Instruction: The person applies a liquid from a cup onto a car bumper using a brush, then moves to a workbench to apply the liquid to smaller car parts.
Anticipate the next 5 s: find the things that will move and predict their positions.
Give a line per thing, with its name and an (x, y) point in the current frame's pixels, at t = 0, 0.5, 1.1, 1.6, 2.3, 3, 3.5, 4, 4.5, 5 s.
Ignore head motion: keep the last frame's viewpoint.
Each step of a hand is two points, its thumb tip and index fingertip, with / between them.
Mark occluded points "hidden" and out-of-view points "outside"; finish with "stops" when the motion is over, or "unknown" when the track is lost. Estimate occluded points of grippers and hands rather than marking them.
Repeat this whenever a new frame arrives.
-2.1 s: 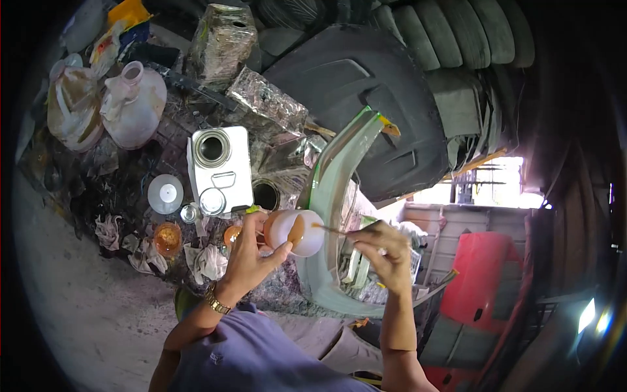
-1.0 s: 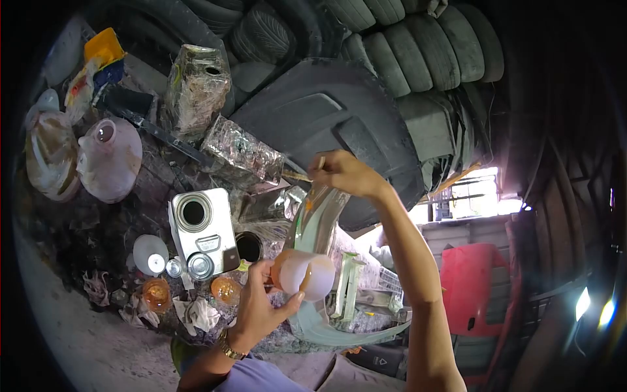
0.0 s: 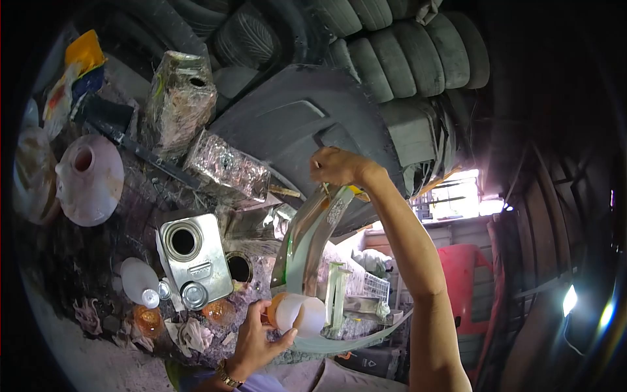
translucent plastic cup: (297, 315) (296, 315) (297, 318) (293, 320) (288, 324) (293, 327) (293, 328) (288, 323) (284, 323) (290, 323)
small paintbrush: (325, 188) (337, 198) (326, 190) (319, 196) (311, 202) (346, 167) (339, 168) (344, 179) (307, 224) (322, 193)
left hand: (295, 335)/(268, 303) (293, 336)/(267, 303) (295, 336)/(269, 303) (293, 340)/(266, 309) (287, 346)/(260, 312) (290, 347)/(264, 316) (291, 347)/(267, 318) (284, 343)/(259, 311) stops
right hand: (315, 173)/(317, 172) (340, 181)/(341, 184) (322, 173)/(331, 174) (321, 176)/(326, 183) (311, 180)/(318, 186) (343, 147)/(351, 153) (336, 148)/(339, 149) (344, 194)/(345, 185) (308, 245)/(307, 239) (322, 184)/(325, 186)

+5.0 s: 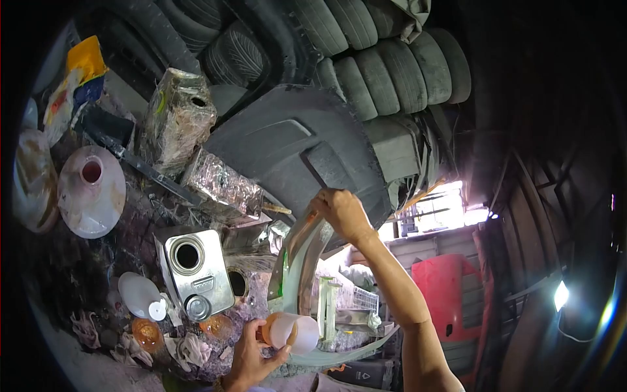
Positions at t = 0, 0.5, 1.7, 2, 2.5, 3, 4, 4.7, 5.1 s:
translucent plastic cup: (291, 331) (292, 333) (292, 333) (289, 332) (284, 335) (284, 334) (286, 357) (287, 363) (298, 353)
small paintbrush: (316, 210) (344, 178) (349, 175) (321, 246) (306, 224) (309, 224) (299, 324) (317, 307) (340, 343)
left hand: (288, 350)/(263, 322) (291, 350)/(265, 323) (290, 352)/(265, 323) (288, 351)/(262, 322) (285, 354)/(259, 326) (284, 353)/(260, 325) (280, 373)/(261, 359) (280, 379)/(267, 371) (294, 369)/(277, 360)
right hand: (316, 201)/(319, 203) (343, 171)/(346, 173) (349, 173)/(355, 175) (326, 256)/(325, 251) (308, 230)/(306, 222) (311, 236)/(314, 228) (306, 338)/(305, 331) (319, 317)/(318, 311) (346, 350)/(343, 346)

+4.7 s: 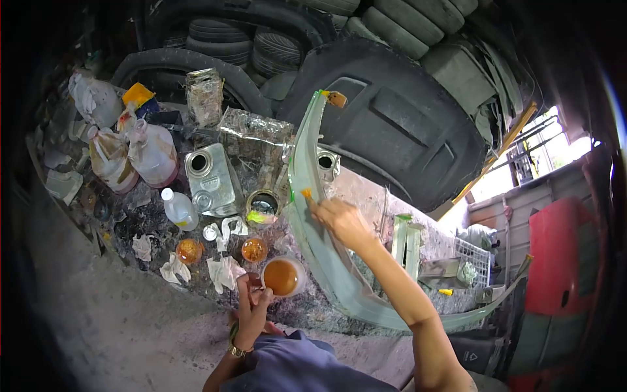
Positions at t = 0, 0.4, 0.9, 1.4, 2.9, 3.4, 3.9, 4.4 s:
translucent plastic cup: (283, 276) (298, 266) (313, 264) (282, 264) (281, 294) (289, 300) (299, 301) (288, 292)
small paintbrush: (312, 204) (353, 261) (343, 267) (323, 220) (358, 285) (348, 283) (363, 288) (314, 198)
left hand: (267, 291)/(258, 279) (286, 282)/(267, 265) (305, 278)/(283, 265) (269, 277)/(254, 264) (268, 304)/(253, 289) (276, 310)/(263, 296) (286, 311)/(271, 297) (276, 303)/(263, 289)
right hand: (319, 218)/(317, 209) (363, 274)/(360, 267) (355, 261)/(347, 262) (328, 231)/(324, 223) (357, 291)/(352, 286) (353, 288)/(348, 282) (372, 294)/(368, 288) (326, 221)/(319, 203)

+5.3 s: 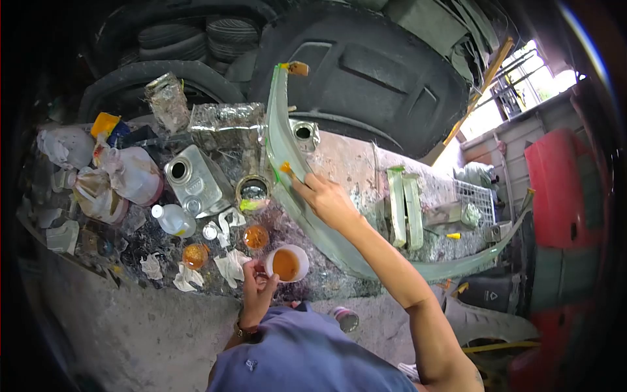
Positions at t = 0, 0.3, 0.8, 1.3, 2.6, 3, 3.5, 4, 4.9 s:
translucent plastic cup: (288, 264) (285, 264) (290, 267) (289, 269) (299, 252) (281, 263) (261, 271) (257, 271) (254, 280)
small paintbrush: (293, 177) (337, 243) (302, 169) (328, 224) (342, 263) (350, 241) (306, 180) (312, 200) (319, 204)
left hand: (275, 276)/(263, 263) (272, 276)/(261, 264) (277, 278)/(266, 263) (276, 278)/(263, 264) (290, 261)/(272, 244) (267, 269)/(255, 255) (246, 278)/(236, 265) (241, 279)/(233, 265) (238, 286)/(231, 275)
right hand: (308, 199)/(298, 183) (348, 263)/(339, 247) (318, 196)/(309, 177) (340, 238)/(330, 229) (349, 279)/(349, 276) (347, 255)/(351, 258) (304, 199)/(311, 200) (323, 218)/(321, 218) (314, 220)/(322, 220)

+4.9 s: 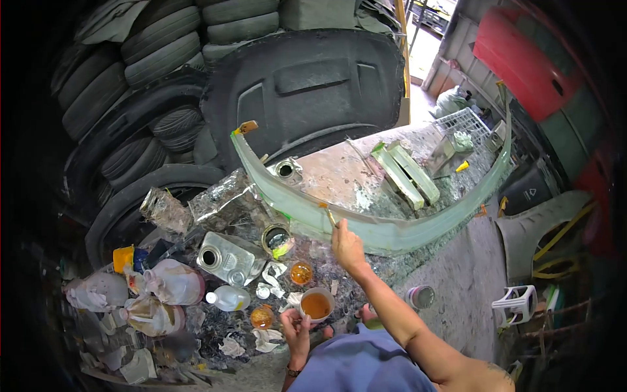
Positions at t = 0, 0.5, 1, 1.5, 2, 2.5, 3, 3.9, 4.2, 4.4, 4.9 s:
translucent plastic cup: (316, 305) (316, 306) (328, 304) (327, 306) (333, 306) (333, 304) (333, 305) (349, 302) (345, 303) (343, 304) (349, 302)
small paintbrush: (330, 217) (287, 197) (360, 225) (326, 213) (346, 221) (367, 226) (345, 228) (389, 238) (369, 230) (326, 223) (400, 239)
left hand: (306, 316)/(297, 312) (307, 317)/(296, 312) (318, 315)/(306, 308) (317, 317)/(304, 310) (323, 316)/(311, 310) (322, 314)/(309, 307) (322, 315)/(310, 307) (338, 309)/(325, 301) (334, 311)/(322, 302) (333, 312)/(322, 304) (338, 310)/(325, 302)
right hand: (335, 230)/(341, 227) (294, 217)/(299, 211) (366, 238)/(369, 235) (338, 224)/(342, 220) (352, 226)/(351, 231) (373, 235)/(374, 240) (353, 234)/(353, 241) (396, 244)/(394, 248) (378, 233)/(378, 237) (337, 226)/(337, 227) (404, 240)/(405, 241)

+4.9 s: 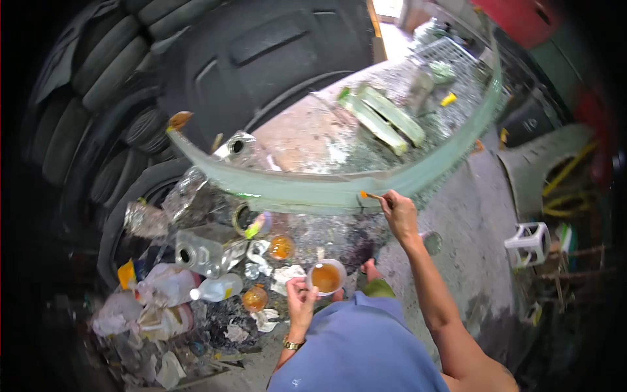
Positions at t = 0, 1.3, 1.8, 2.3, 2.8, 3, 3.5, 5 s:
translucent plastic cup: (326, 276) (374, 257) (373, 254) (371, 254) (355, 263) (350, 264) (348, 236) (328, 261)
small paintbrush: (375, 197) (390, 197) (389, 194) (403, 192) (357, 197) (394, 198) (367, 234) (375, 186)
left hand: (314, 288)/(302, 280) (367, 269)/(349, 265) (365, 267)/(348, 260) (363, 267)/(346, 261) (347, 275)/(331, 269) (341, 276)/(326, 269) (341, 247)/(323, 239) (317, 270)/(305, 266)
right hand: (380, 198)/(382, 198) (397, 196)/(393, 193) (387, 191)/(391, 192) (407, 181)/(408, 185) (366, 198)/(361, 197) (404, 197)/(399, 198) (370, 239)/(368, 234) (384, 195)/(381, 190)

